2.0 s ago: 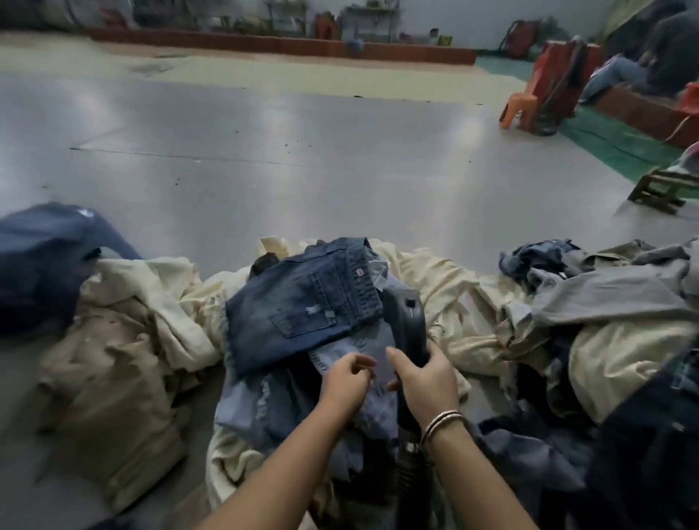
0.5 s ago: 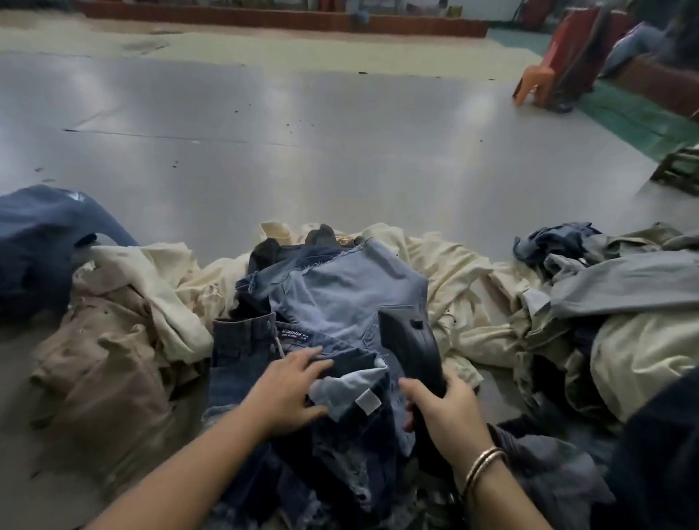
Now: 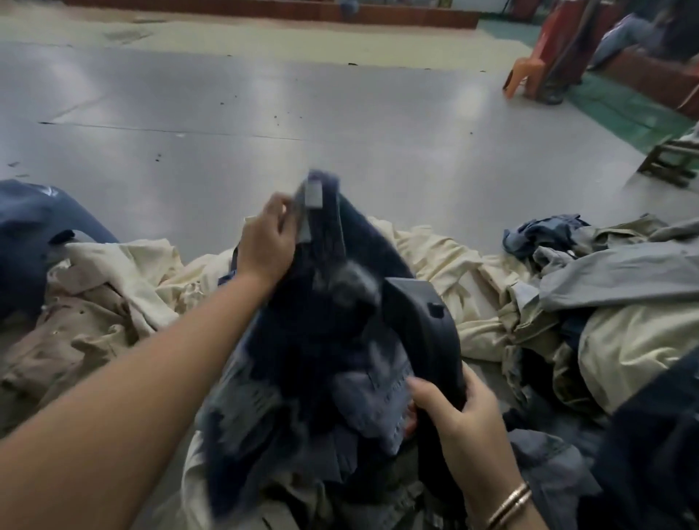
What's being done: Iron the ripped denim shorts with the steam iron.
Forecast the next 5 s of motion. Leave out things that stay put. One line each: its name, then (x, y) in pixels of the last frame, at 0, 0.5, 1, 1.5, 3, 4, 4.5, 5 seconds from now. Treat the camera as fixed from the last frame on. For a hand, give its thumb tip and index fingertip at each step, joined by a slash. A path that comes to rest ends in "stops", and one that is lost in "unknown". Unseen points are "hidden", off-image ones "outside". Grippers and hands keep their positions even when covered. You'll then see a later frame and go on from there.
black steam iron with hose: (431, 344) (458, 369) (446, 364) (437, 357) (421, 364) (433, 383) (453, 371) (397, 407)
ripped dark denim shorts: (300, 339) (308, 325) (306, 327) (290, 309) (291, 325) (288, 342) stops
left hand: (296, 210)/(293, 210) (310, 400)/(274, 374) (315, 403)/(328, 398) (287, 336)/(306, 319) (260, 398)/(271, 373) (256, 427)/(279, 393) (256, 422)/(283, 394) (238, 385)/(282, 370)
right hand: (402, 379)/(408, 376) (437, 383)/(443, 396) (422, 385)/(431, 395) (412, 387)/(421, 395) (412, 391)/(418, 400) (420, 413)/(434, 424) (441, 391)/(446, 405) (395, 447)/(398, 442)

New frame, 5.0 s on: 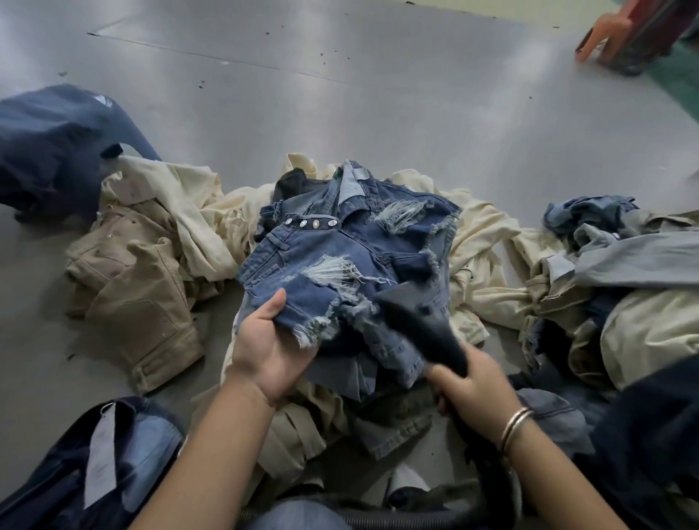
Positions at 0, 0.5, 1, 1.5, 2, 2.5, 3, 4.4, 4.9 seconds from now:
black steam iron with hose: (431, 333) (481, 314) (408, 314) (414, 277) (404, 278) (435, 287) (452, 311) (542, 319) (418, 313)
ripped dark denim shorts: (344, 251) (344, 256) (343, 260) (342, 259) (338, 257) (341, 258) (342, 258) (345, 266) (336, 269)
left hand: (291, 292)/(330, 285) (298, 340)/(315, 325) (360, 321)/(347, 283) (336, 326)/(328, 288) (330, 331)/(333, 293) (331, 330)/(333, 294) (327, 333)/(330, 300) (279, 308)/(287, 278) (356, 329)/(359, 332)
right hand: (424, 367)/(429, 362) (467, 341)/(473, 354) (401, 335)/(409, 343) (406, 293)/(413, 301) (395, 291)/(403, 302) (425, 306)/(433, 314) (446, 332)/(453, 339) (523, 335)/(528, 347) (411, 329)/(421, 331)

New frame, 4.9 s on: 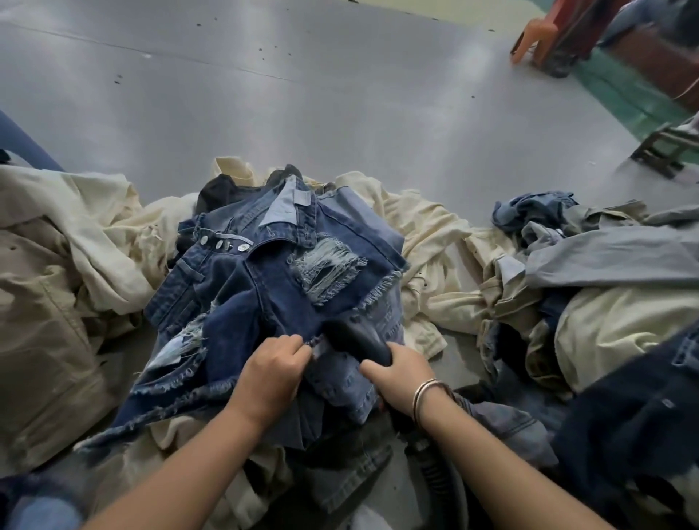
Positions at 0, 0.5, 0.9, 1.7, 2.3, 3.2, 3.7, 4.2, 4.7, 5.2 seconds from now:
black steam iron with hose: (366, 342) (381, 345) (480, 283) (491, 298) (517, 321) (381, 311) (380, 313) (373, 315) (392, 264) (419, 362)
ripped dark denim shorts: (268, 295) (266, 303) (260, 297) (253, 287) (248, 306) (265, 316) (262, 345) (265, 351) (269, 374) (298, 414)
left hand: (297, 364)/(298, 370) (302, 356)/(288, 373) (275, 346)/(276, 346) (233, 332)/(244, 335) (256, 367)/(263, 378) (261, 282)/(231, 257) (242, 284)/(231, 251) (217, 311)/(177, 310) (267, 331)/(283, 325) (296, 343)/(323, 300)
right hand: (358, 362)/(370, 363) (378, 374)/(390, 377) (466, 292)/(467, 305) (479, 314)/(485, 325) (503, 337)/(505, 352) (364, 337)/(369, 343) (360, 351)/(366, 355) (353, 357)/(357, 353) (366, 293)/(378, 311) (407, 402)/(416, 420)

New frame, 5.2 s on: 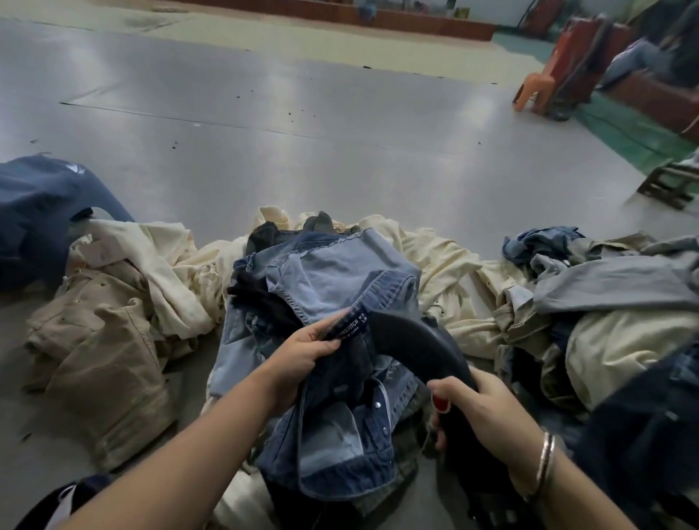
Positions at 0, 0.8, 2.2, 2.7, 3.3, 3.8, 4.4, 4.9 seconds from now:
black steam iron with hose: (431, 355) (442, 355) (429, 360) (458, 306) (493, 285) (515, 280) (456, 308) (481, 288)
ripped dark denim shorts: (341, 404) (360, 422) (352, 363) (363, 381) (406, 364) (391, 354) (379, 360) (392, 394)
left hand: (338, 349)/(358, 316) (354, 362)/(377, 333) (383, 414)/(392, 419) (339, 403)/(351, 397) (406, 387)/(433, 390) (389, 336)/(385, 340) (364, 321)/(373, 316) (362, 396)/(364, 286)
right hand: (424, 384)/(431, 397) (429, 377)/(443, 393) (409, 374)/(410, 387) (441, 329)/(441, 337) (511, 318)/(495, 321) (494, 300)/(492, 300) (423, 340)/(431, 340) (461, 354)/(449, 344)

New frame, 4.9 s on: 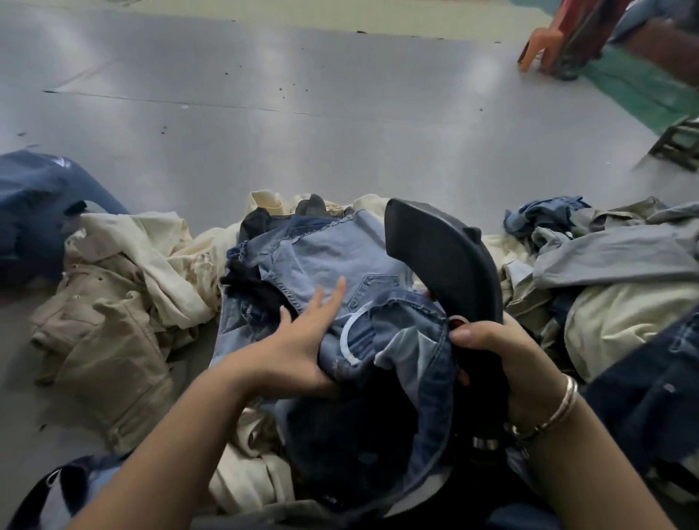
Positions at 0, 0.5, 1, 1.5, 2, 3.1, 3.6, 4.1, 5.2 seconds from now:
black steam iron with hose: (464, 279) (469, 266) (415, 300) (518, 247) (511, 259) (411, 343) (442, 326) (430, 344) (467, 277)
ripped dark denim shorts: (377, 388) (348, 370) (357, 390) (379, 342) (373, 363) (312, 348) (335, 360) (328, 360) (379, 360)
left hand: (349, 389)/(350, 276) (320, 287)/(341, 297) (356, 307)/(371, 303) (308, 303)/(333, 294) (303, 297)/(340, 284) (310, 297)/(345, 289) (335, 330)/(364, 320) (338, 340)/(364, 321) (343, 330)/(365, 291)
right hand: (443, 348)/(432, 337) (415, 317)/(423, 304) (378, 352)/(391, 319) (466, 293)/(450, 278) (467, 306)/(456, 294) (413, 358)/(383, 383) (458, 292)/(433, 360) (424, 311)/(391, 358) (423, 330)/(438, 288)

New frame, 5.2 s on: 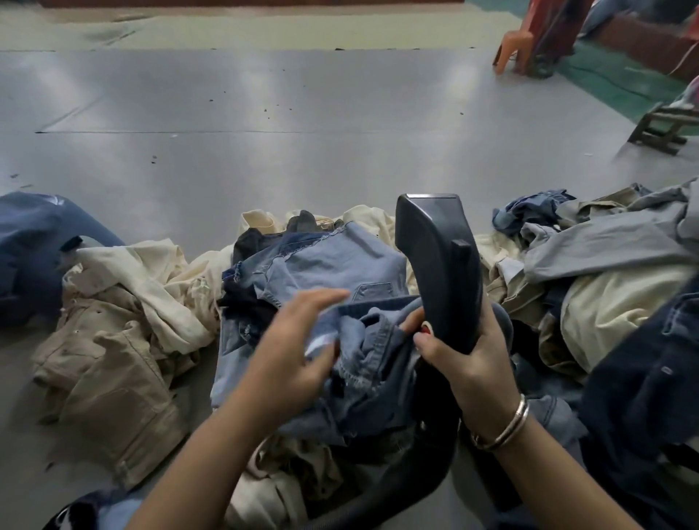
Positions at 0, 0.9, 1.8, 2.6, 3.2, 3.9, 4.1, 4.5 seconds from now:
black steam iron with hose: (448, 279) (460, 276) (401, 357) (410, 337) (415, 308) (497, 276) (481, 297) (403, 316)
ripped dark denim shorts: (371, 366) (329, 389) (323, 413) (324, 405) (348, 400) (380, 369) (359, 360) (352, 384)
left hand: (336, 340)/(352, 300) (284, 299)/(311, 292) (298, 296)/(338, 295) (289, 297)/(324, 303) (310, 295)/(337, 335) (315, 330)/(322, 338) (289, 296)/(326, 314) (331, 301)/(364, 310)
right hand: (410, 333)/(422, 292) (429, 310)/(437, 307) (396, 421)/(403, 406) (404, 392)/(401, 367) (392, 350)/(402, 297) (461, 331)/(471, 308) (455, 341)/(463, 305) (386, 374)/(395, 301)

